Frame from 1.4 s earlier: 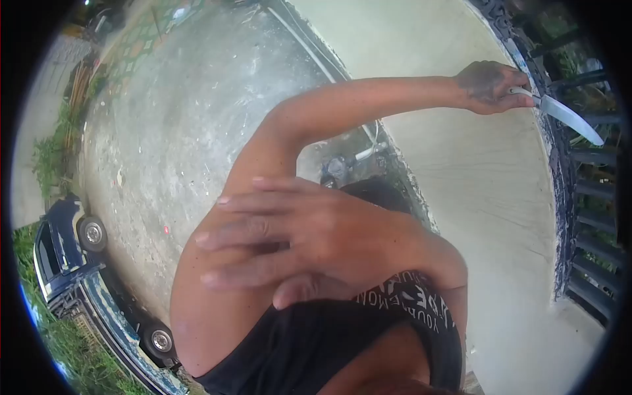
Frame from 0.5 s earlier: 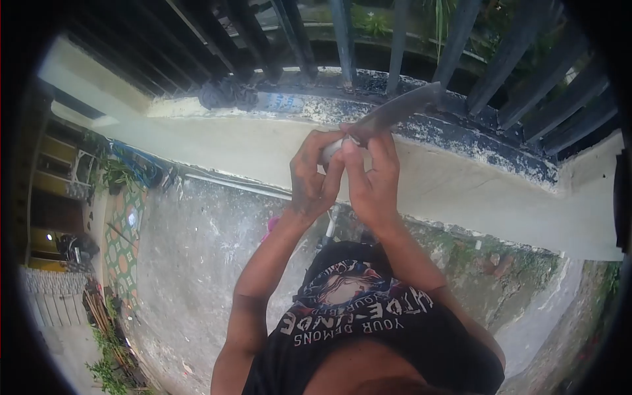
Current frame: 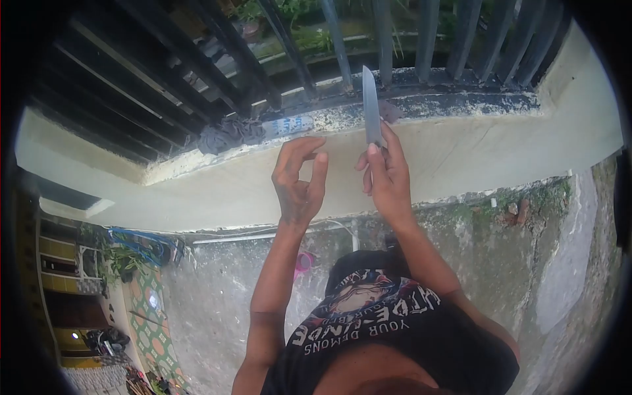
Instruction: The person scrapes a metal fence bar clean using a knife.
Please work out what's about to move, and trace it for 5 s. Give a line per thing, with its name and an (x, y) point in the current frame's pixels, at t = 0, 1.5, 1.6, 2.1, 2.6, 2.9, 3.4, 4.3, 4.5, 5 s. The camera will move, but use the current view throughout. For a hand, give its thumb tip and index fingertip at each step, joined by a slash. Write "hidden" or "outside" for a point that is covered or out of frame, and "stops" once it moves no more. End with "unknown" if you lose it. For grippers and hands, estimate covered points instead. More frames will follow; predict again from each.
white-handled kitchen knife: (373, 134) (372, 128) (373, 128) (379, 121) (381, 122) (384, 118) (379, 123) (380, 122) (379, 120) (381, 125)
left hand: (322, 150)/(320, 139) (378, 84)/(336, 51) (377, 87)/(336, 51) (377, 91)/(342, 54) (376, 86)/(347, 56) (371, 85)/(346, 54) stops
right hand: (372, 147)/(373, 122) (374, 136)/(361, 125) (374, 137)/(363, 121) (390, 128)/(369, 110) (390, 125)/(367, 110) (397, 119)/(368, 106) (390, 125)/(365, 111) (391, 122)/(367, 109) (389, 122)/(368, 111) (392, 127)/(370, 111)

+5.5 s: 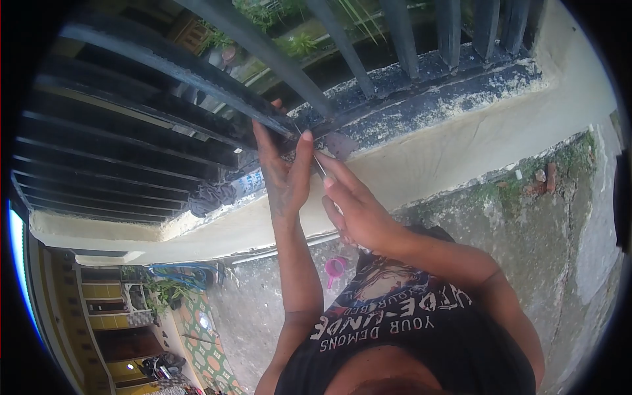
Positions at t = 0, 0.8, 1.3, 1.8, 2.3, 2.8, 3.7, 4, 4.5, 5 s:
white-handled kitchen knife: (324, 173) (312, 182) (314, 172) (317, 167) (324, 162) (326, 162) (319, 161) (317, 159) (319, 158) (318, 167)
right hand: (329, 177)/(315, 157) (317, 193)/(301, 163) (318, 179)/(301, 156) (326, 173)/(308, 153) (330, 167)/(314, 152) (331, 168)/(315, 151) (324, 166)/(306, 147) (323, 163)/(305, 145) (322, 161)/(306, 143) (323, 172)/(303, 154)

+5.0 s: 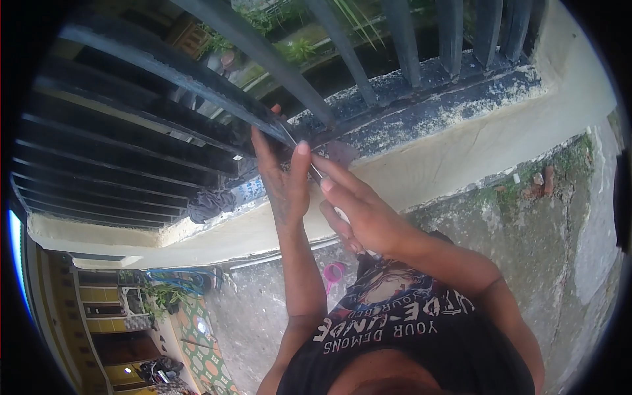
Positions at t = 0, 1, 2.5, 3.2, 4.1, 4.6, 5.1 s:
left hand: (304, 140)/(263, 109) (311, 139)/(265, 112) (317, 145)/(271, 110) (305, 138)/(267, 111) (308, 145)/(266, 111) stops
right hand: (325, 181)/(305, 163) (326, 170)/(315, 154) (330, 185)/(312, 167) (322, 172)/(304, 161) (318, 188)/(307, 167) (319, 183)/(307, 162) (323, 183)/(311, 163)

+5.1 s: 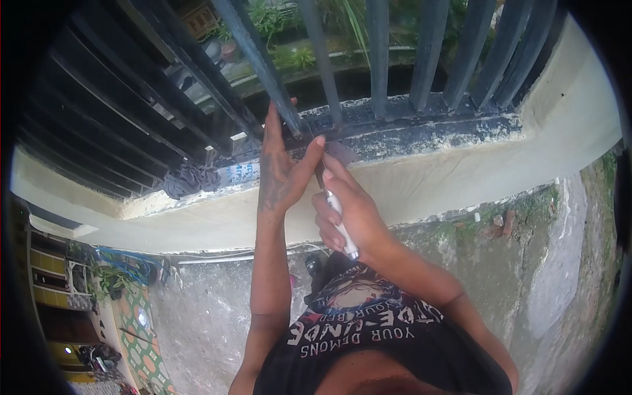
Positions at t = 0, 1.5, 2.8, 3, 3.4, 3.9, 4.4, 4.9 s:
right hand: (330, 173)/(314, 155) (327, 182)/(309, 165) (326, 189)/(309, 169) (328, 185)/(310, 165) (329, 181)/(314, 163) stops

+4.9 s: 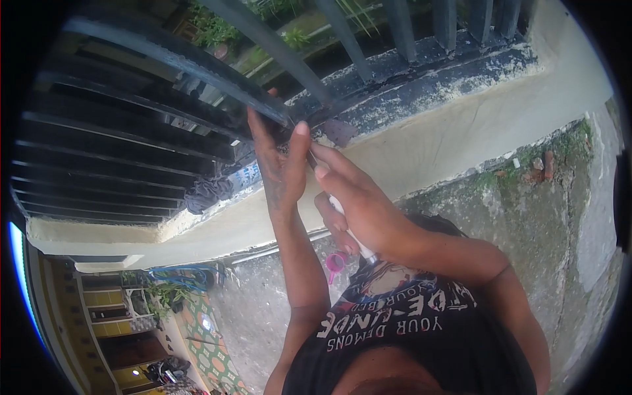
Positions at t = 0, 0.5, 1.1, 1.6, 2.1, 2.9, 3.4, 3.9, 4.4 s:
white-handled kitchen knife: (314, 163) (316, 164) (315, 168) (318, 165) (311, 152) (279, 139) (298, 140) (283, 133) (262, 121)
left hand: (305, 121)/(258, 90) (309, 123)/(260, 92) (311, 129)/(258, 91) (314, 126)/(261, 91) (308, 120)/(259, 91) (233, 91)/(221, 64) (275, 89)/(239, 69) (252, 77)/(223, 60) (233, 61)/(202, 46)
right hand: (321, 170)/(305, 154) (321, 172)/(302, 154) (319, 177)/(302, 158) (324, 171)/(310, 154) (316, 154)/(291, 147) (285, 148)/(261, 116) (306, 144)/(283, 126) (289, 136)/(264, 119) (268, 125)/(246, 106)

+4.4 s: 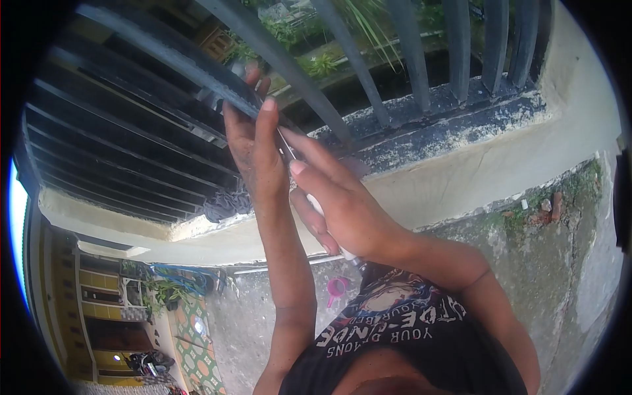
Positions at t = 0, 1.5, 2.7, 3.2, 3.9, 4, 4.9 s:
white-handled kitchen knife: (291, 157) (309, 172) (310, 171) (308, 171) (290, 156) (299, 160) (281, 148)
left hand: (271, 99)/(243, 76) (290, 117)/(265, 96) (290, 113)/(259, 93) (282, 114)/(262, 95) (262, 94)/(243, 78) (278, 101)/(258, 85) (256, 89)/(240, 73)
right hand: (297, 164)/(277, 140) (319, 178)/(298, 153) (315, 175)/(289, 152) (314, 177)/(288, 149) (297, 159)/(267, 134) (305, 165)/(279, 140) (289, 152)/(265, 126)

